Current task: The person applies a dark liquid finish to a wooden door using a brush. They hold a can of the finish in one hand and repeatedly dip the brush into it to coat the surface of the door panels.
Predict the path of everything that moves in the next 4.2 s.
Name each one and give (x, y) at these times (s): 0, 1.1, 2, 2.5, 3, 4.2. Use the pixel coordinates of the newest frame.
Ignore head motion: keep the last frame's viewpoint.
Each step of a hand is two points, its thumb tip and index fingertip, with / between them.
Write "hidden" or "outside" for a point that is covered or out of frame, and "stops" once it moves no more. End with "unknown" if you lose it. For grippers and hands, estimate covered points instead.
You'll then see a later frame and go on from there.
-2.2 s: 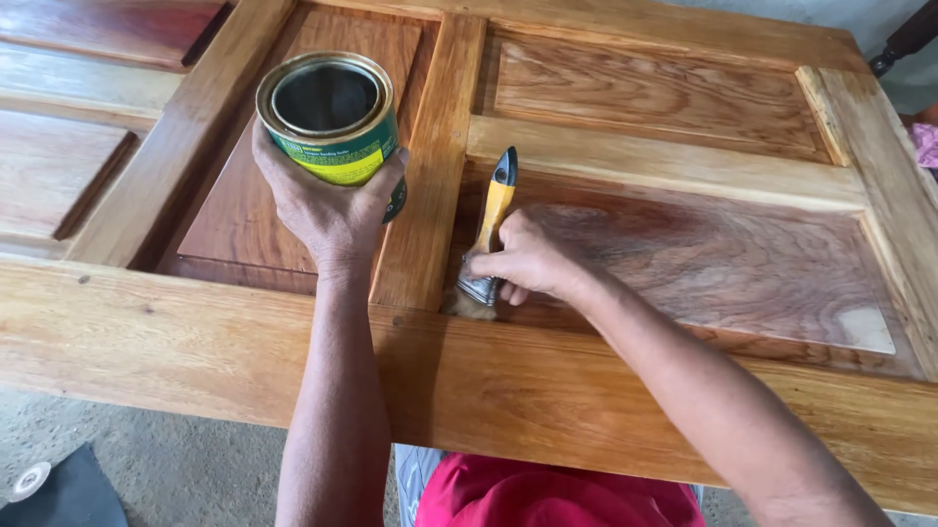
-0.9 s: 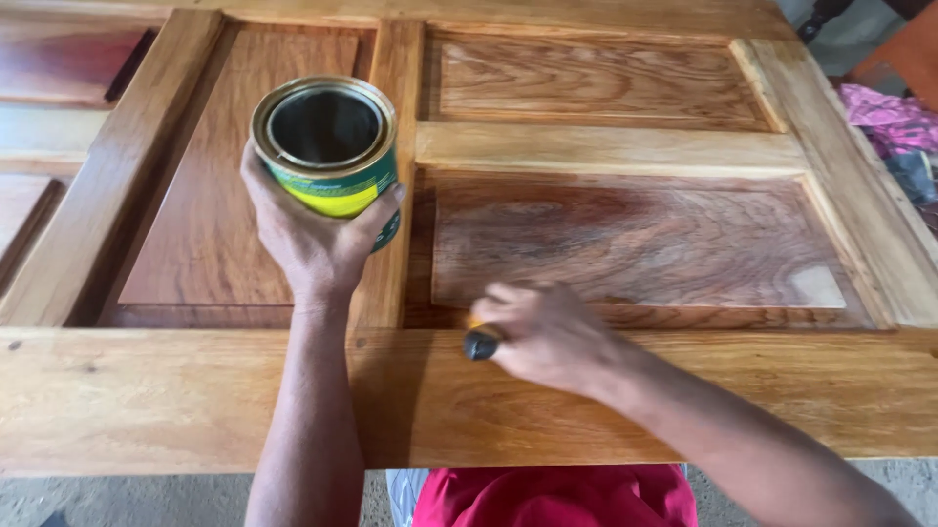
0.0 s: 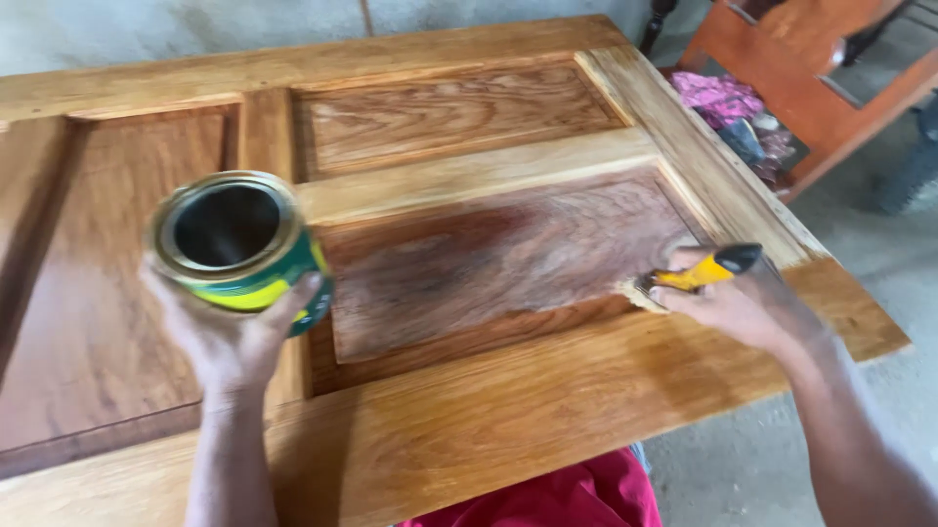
green and yellow tin can: (240, 255) (402, 266) (394, 269) (397, 270) (336, 258) (155, 244)
yellow-handled paintbrush: (689, 275) (481, 213) (425, 254) (490, 189) (585, 174) (446, 241)
left hand: (313, 280)/(179, 236) (423, 325)/(350, 220) (421, 318)/(339, 227) (421, 317)/(341, 228) (383, 303)/(272, 226) (246, 253)/(72, 257)
right hand: (658, 297)/(675, 288) (441, 250)/(447, 225) (410, 299)/(400, 275) (449, 218)/(468, 223) (539, 192)/(550, 193) (416, 255)/(425, 252)

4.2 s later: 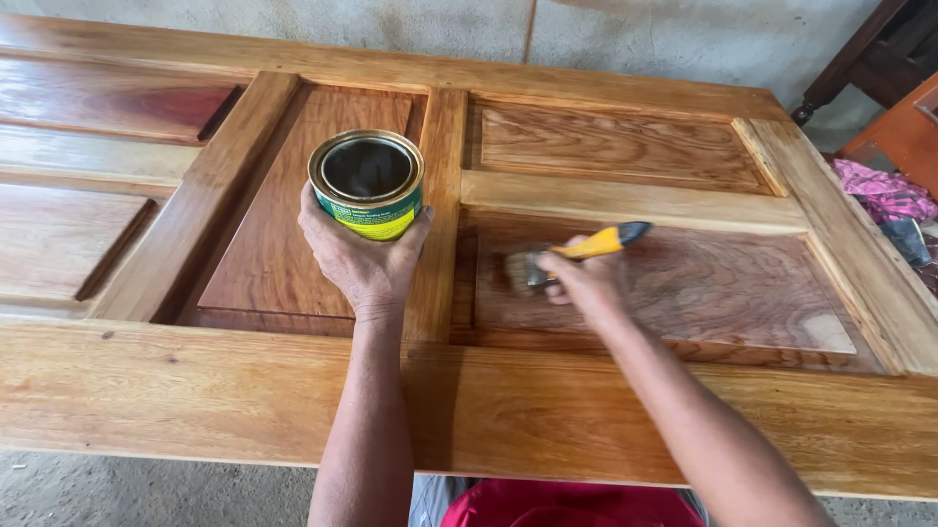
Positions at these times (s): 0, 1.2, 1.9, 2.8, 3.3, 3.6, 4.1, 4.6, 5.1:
green and yellow tin can: (368, 184) (382, 185) (385, 190) (393, 185) (384, 186) stops
yellow-handled paintbrush: (576, 253) (658, 288) (702, 305) (682, 312) (541, 268) (537, 213) (539, 263) (526, 249) (540, 208)
left hand: (425, 212)/(314, 177) (438, 218)/(329, 175) (439, 219)/(335, 176) (442, 215)/(341, 171) (435, 216)/(336, 172) (431, 212)/(325, 175) stops
right hand: (545, 258)/(552, 258) (621, 291)/(636, 298) (658, 307)/(673, 315) (634, 315)/(652, 326) (510, 287)/(523, 291) (509, 226)/(520, 225) (512, 296)/(528, 292) (505, 276)/(514, 274) (516, 224)/(526, 224)

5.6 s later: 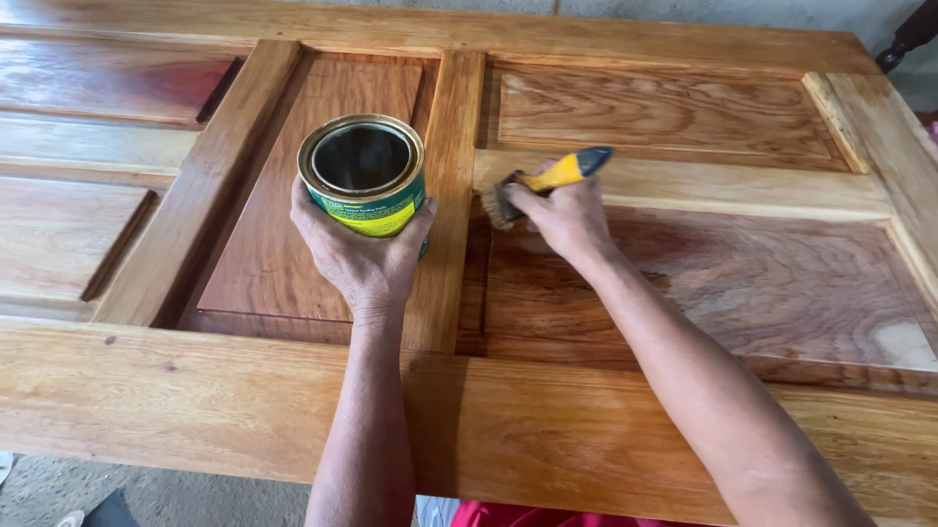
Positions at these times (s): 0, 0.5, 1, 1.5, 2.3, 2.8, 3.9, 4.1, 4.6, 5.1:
yellow-handled paintbrush: (545, 181) (487, 176) (500, 184) (505, 201) (716, 209) (624, 171) (587, 158) (637, 167) (582, 150) (748, 170)
right hand: (512, 190)/(526, 189) (468, 190)/(490, 187) (490, 192)/(502, 189) (496, 210)/(497, 192) (704, 212)/(720, 217) (601, 195)/(608, 183) (570, 180)/(566, 174) (619, 192)/(624, 190) (569, 175)/(570, 171) (721, 199)/(729, 196)

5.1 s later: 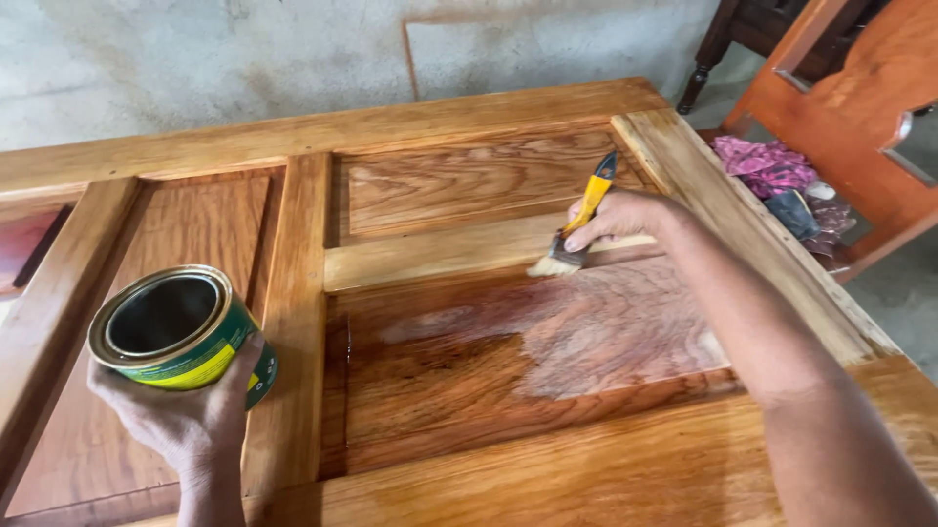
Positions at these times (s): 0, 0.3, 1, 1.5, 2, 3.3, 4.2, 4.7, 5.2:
green and yellow tin can: (179, 334) (179, 336) (184, 347) (181, 341) (181, 349) (192, 339) (199, 329) (199, 336) (202, 321)
yellow-handled paintbrush: (582, 217) (651, 204) (583, 257) (638, 261) (539, 273) (752, 211) (720, 222) (652, 249) (668, 197)
left hand: (255, 334)/(111, 330) (257, 343)/(118, 335) (259, 354)/(120, 348) (260, 347)/(126, 345) (257, 357)/(110, 352) (252, 353)/(173, 343) (249, 347)/(209, 335) (247, 343)/(211, 335) (261, 342)/(194, 321)
right hand: (567, 246)/(575, 241) (648, 240)/(646, 222) (571, 278)/(579, 271) (628, 262)/(631, 260) (532, 276)/(548, 286) (717, 224)/(746, 225) (697, 235)/(705, 225) (681, 245)/(665, 240) (658, 223)/(690, 207)

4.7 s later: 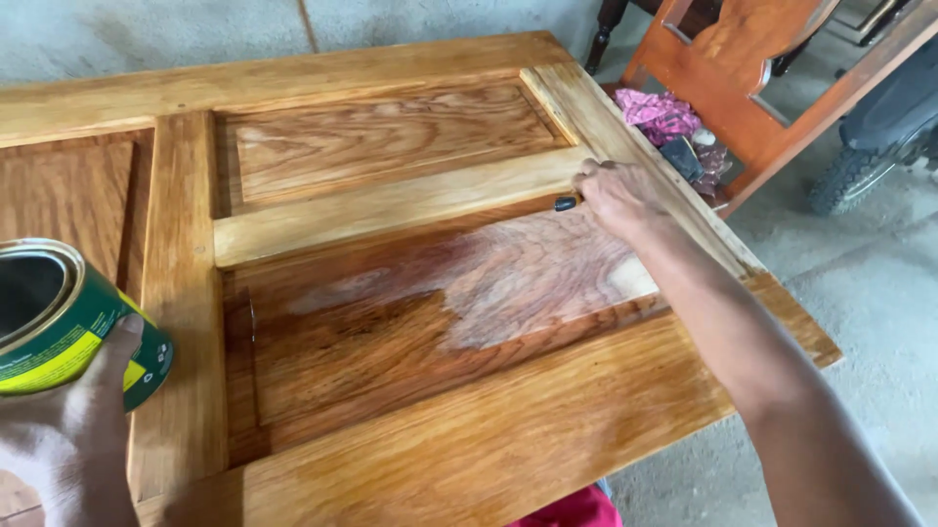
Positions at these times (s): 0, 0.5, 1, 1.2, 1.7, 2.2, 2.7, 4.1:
green and yellow tin can: (62, 322) (59, 302) (76, 297) (97, 300) (98, 299) (213, 302) (273, 321) (298, 310)
yellow-handled paintbrush: (572, 199) (585, 147) (586, 152) (592, 142) (605, 158) (490, 173) (310, 282) (328, 230)
left hand: (130, 326)/(78, 320) (146, 321)/(47, 303) (182, 333)/(20, 315) (202, 333)/(23, 309) (207, 327)/(28, 298) (273, 344)/(123, 273) (320, 369)/(206, 284) (336, 353)/(215, 276)
right hand: (598, 194)/(584, 190) (576, 173)/(605, 157) (581, 171)/(600, 163) (564, 164)/(575, 155) (585, 163)/(604, 154) (453, 179)/(452, 178) (302, 316)/(309, 267) (306, 266)/(339, 257)

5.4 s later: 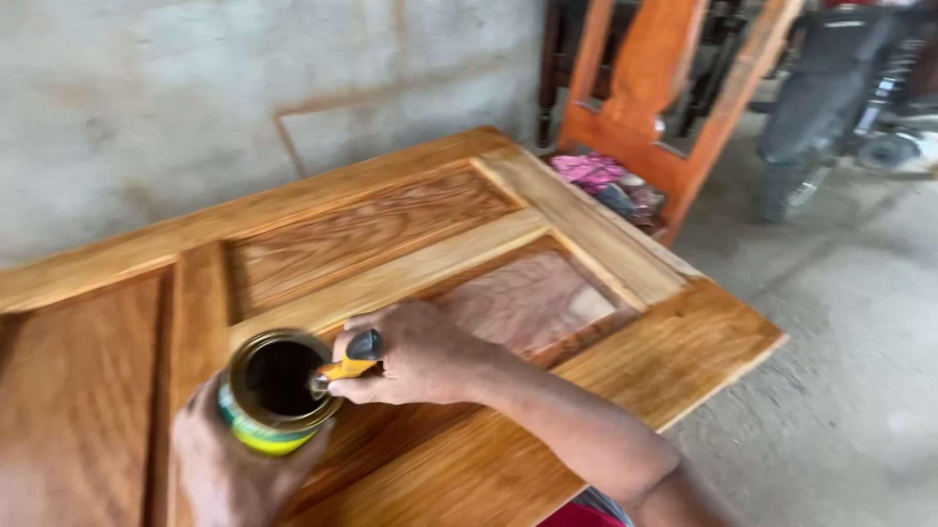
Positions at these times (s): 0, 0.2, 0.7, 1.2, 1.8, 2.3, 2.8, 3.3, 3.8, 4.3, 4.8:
green and yellow tin can: (278, 392) (245, 391) (234, 383) (225, 373) (219, 375) (199, 387) (208, 392) (208, 385) (202, 386) stops
yellow-handled paintbrush: (344, 367) (474, 257) (559, 211) (538, 215) (566, 170) (433, 248) (571, 184) (535, 166) (518, 183) (453, 218) (439, 219)
left hand: (325, 419)/(236, 367) (313, 414)/(233, 357) (293, 405)/(165, 379) (280, 396)/(150, 384) (283, 398)/(154, 384) (268, 399)/(150, 384) (280, 405)/(194, 361) (275, 393)/(154, 370) (272, 400)/(169, 362) (273, 401)/(149, 382) (266, 401)/(141, 381)
right hand: (340, 382)/(348, 361) (452, 278)/(456, 268) (562, 223)/(557, 204) (549, 224)/(534, 208) (551, 182)/(578, 170) (421, 256)/(429, 249) (556, 197)/(579, 191) (523, 181)/(532, 185) (514, 204)/(527, 194) (452, 232)/(464, 231) (426, 230)/(432, 229)

